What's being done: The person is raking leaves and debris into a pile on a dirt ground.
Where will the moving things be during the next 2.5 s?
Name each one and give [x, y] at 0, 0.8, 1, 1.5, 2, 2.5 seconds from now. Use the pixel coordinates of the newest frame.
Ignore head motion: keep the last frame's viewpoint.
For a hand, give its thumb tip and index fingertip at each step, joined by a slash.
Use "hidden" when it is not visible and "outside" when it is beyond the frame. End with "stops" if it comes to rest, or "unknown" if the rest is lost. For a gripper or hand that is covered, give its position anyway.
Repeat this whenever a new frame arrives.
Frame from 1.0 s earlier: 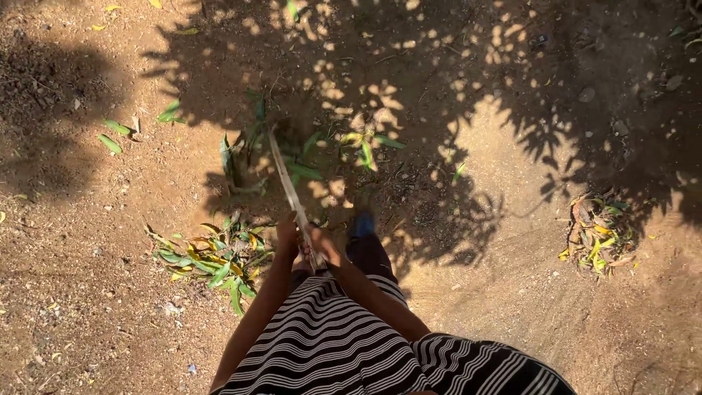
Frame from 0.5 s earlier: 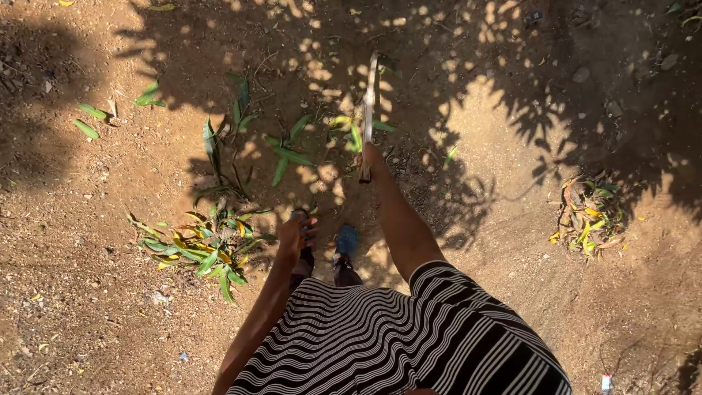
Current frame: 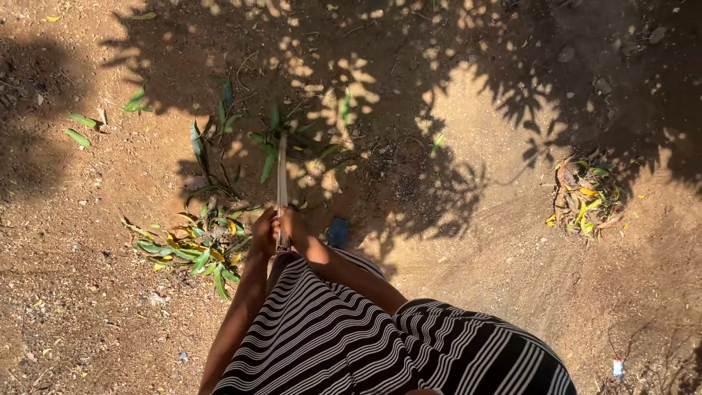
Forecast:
wooden raking stick: [282, 190] [420, 151] [439, 159] [376, 184] [331, 151] [337, 143]
green leaf sprig: [270, 145] [253, 166] stops
yellow-green leaf sprig: [347, 110] [347, 110] [347, 110] [347, 110] [358, 107] [323, 96]
left hand: [274, 207]/[280, 213] [402, 190]/[403, 192] [417, 194]/[414, 193] [341, 198]/[345, 201] [304, 189]/[317, 190] [264, 199]/[276, 199]
right hand: [289, 203]/[284, 213] [410, 167]/[400, 173] [432, 168]/[424, 173] [354, 198]/[351, 197] [332, 175]/[322, 186] [330, 164]/[323, 173]

